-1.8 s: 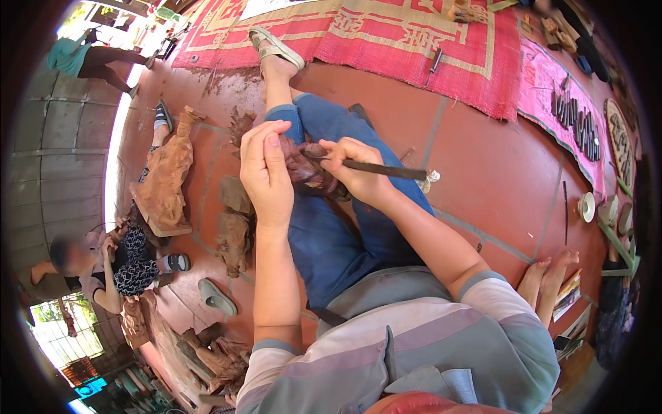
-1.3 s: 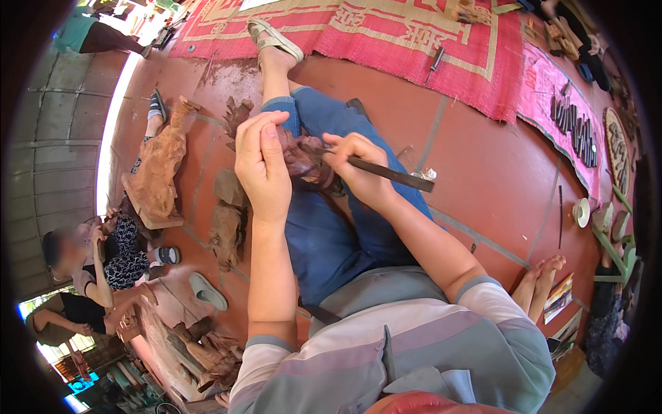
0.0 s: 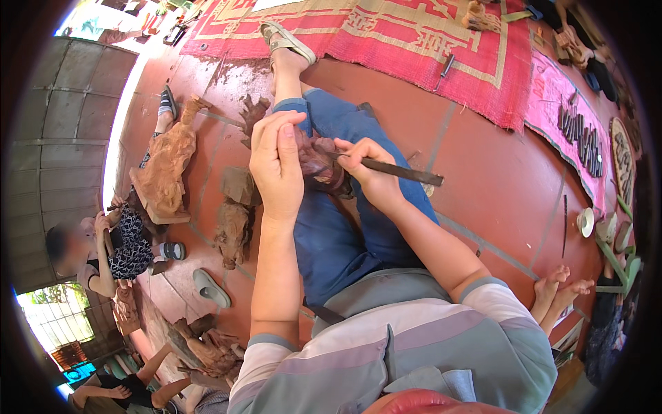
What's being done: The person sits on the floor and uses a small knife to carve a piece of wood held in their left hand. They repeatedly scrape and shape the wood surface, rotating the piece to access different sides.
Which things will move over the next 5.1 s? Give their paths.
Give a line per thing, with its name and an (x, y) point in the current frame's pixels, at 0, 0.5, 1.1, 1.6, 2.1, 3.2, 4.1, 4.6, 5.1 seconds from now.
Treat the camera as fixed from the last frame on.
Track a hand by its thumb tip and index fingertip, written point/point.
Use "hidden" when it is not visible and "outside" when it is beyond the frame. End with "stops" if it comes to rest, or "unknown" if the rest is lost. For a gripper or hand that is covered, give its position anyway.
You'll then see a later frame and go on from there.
flat steel carving knife: (385, 168) (379, 162) (392, 146) (378, 148) (393, 147) (374, 135) (372, 133) (381, 141) (372, 146)
left hand: (284, 125)/(295, 117) (294, 128)/(303, 120) (295, 127)/(304, 118) (293, 129)/(303, 120) (286, 129)/(296, 121) (256, 131)/(261, 115) (263, 134)/(269, 119) (273, 138)/(281, 125) (271, 141)/(281, 127)
right hand: (338, 159)/(346, 164) (338, 153)/(348, 160) (345, 146)/(354, 149) (339, 149)/(348, 152) (348, 143)/(361, 148) (321, 146)/(333, 146) (322, 144)/(336, 143) (331, 146)/(346, 146) (328, 146)/(342, 147)

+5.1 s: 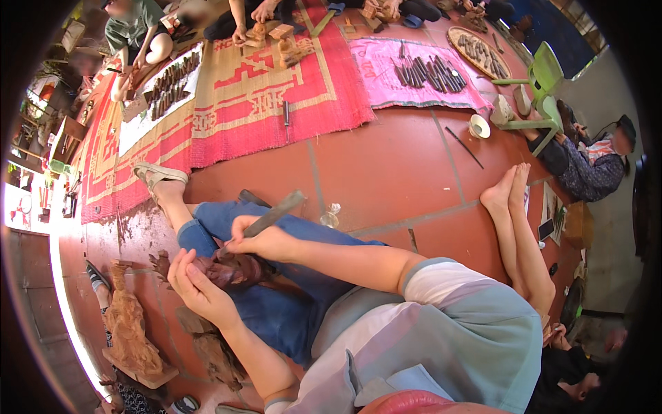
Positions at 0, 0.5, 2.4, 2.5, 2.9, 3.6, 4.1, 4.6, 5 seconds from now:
flat steel carving knife: (263, 223) (283, 200) (311, 192) (305, 197) (291, 208) (288, 207) (285, 207) stops
left hand: (188, 267)/(189, 252) (191, 266)/(188, 251) (210, 277)/(178, 267) (202, 270)/(177, 257) (184, 251)/(173, 237) (183, 216)/(176, 207) (190, 208)/(183, 200) (197, 213)/(191, 207) (202, 211)/(196, 206)
right hand: (232, 245)/(243, 238) (253, 222)/(262, 213) (287, 192)/(278, 194) (269, 217)/(265, 209) (260, 211)/(252, 214) (257, 211)/(249, 215) stops

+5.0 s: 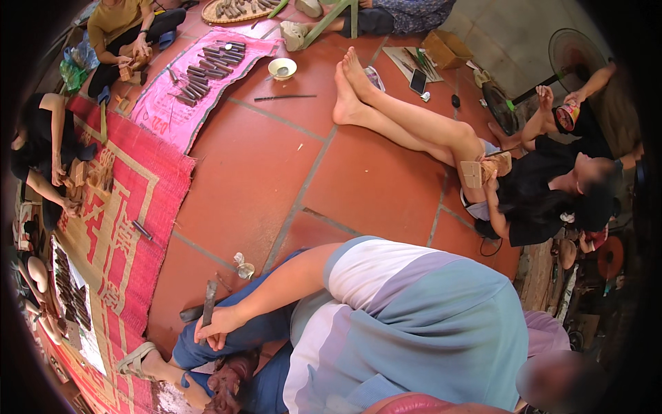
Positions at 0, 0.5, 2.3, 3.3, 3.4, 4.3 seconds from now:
flat steel carving knife: (208, 308) (208, 309) (205, 312) (208, 310) (207, 313) (220, 303)
left hand: (178, 368)/(172, 366) (182, 376)/(177, 373) (176, 369)/(174, 366) (194, 386)/(192, 383) (197, 394)/(195, 390) (237, 394)/(210, 405)
right hand: (199, 335)/(199, 341) (199, 335)/(199, 341) (201, 340)/(199, 344) (201, 335)/(201, 341) (201, 338)/(202, 345) (215, 326)/(215, 321)

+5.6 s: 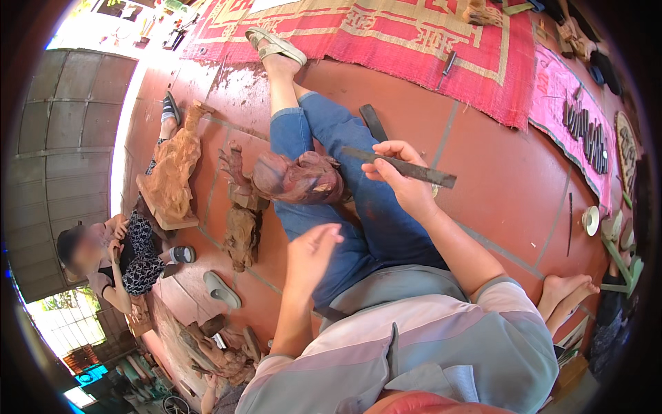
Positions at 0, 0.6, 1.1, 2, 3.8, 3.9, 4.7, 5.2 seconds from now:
dark reddish wooden figurine: (292, 178) (284, 186) (283, 186) (285, 187) (298, 171) (299, 166) (305, 176) (308, 167)
flat steel carving knife: (398, 166) (366, 163) (366, 165) (364, 165) (402, 188) (404, 188) (409, 194) (412, 204)
left hand: (335, 233)/(333, 222) (378, 208)/(329, 171) (379, 204)/(329, 167) (384, 210)/(335, 174) (293, 175)/(261, 154) (295, 170)/(263, 148) (303, 209)/(287, 190) (291, 163)/(271, 138)
right hand: (379, 161)/(375, 156) (343, 162)/(347, 160) (342, 163)/(345, 161) (340, 165)/(342, 162) (375, 189)/(378, 183) (376, 189)/(378, 183) (361, 225)/(361, 213) (363, 209)/(364, 202)

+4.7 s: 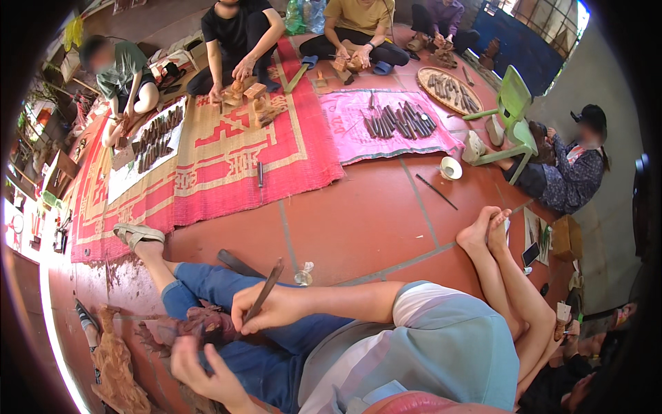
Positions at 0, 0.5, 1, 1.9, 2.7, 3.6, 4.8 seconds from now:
dark reddish wooden figurine: (202, 328) (200, 323) (187, 321) (182, 310) stops
flat steel carving knife: (262, 296) (269, 300) (264, 284) (210, 307) (233, 314) (232, 314) (218, 319)
left hand: (207, 348)/(187, 340) (183, 323)/(160, 311) (195, 316)/(147, 330) (203, 304)/(152, 320) stops
right hand: (246, 336)/(242, 329) (240, 325)/(237, 320) (230, 309)/(224, 304) (195, 325)/(188, 325) (204, 324)/(199, 325) (200, 322)/(195, 322) (195, 326)/(190, 324)

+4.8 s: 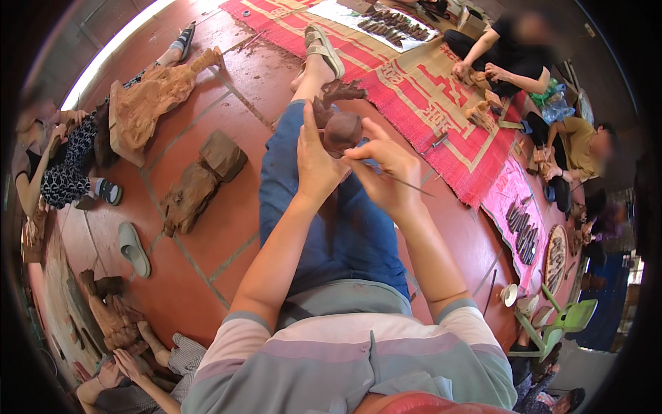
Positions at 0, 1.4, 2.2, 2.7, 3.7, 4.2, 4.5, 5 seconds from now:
flat steel carving knife: (391, 177) (474, 161) (410, 168) (464, 156) (374, 96) (390, 66) (376, 43) (340, 65)
left hand: (356, 150)/(304, 103) (351, 153)/(305, 107) (304, 130)/(319, 133) (315, 129)/(323, 127) (305, 121)/(327, 121) (306, 120)/(328, 122) (307, 120)/(327, 120) (318, 109)/(313, 97)
right hand: (359, 155)/(363, 149) (424, 131)/(430, 132) (359, 148)/(363, 143) (417, 132)/(424, 127) (352, 109)/(350, 101) (349, 87)/(347, 78) (346, 72)/(344, 63) (325, 98)/(325, 88)

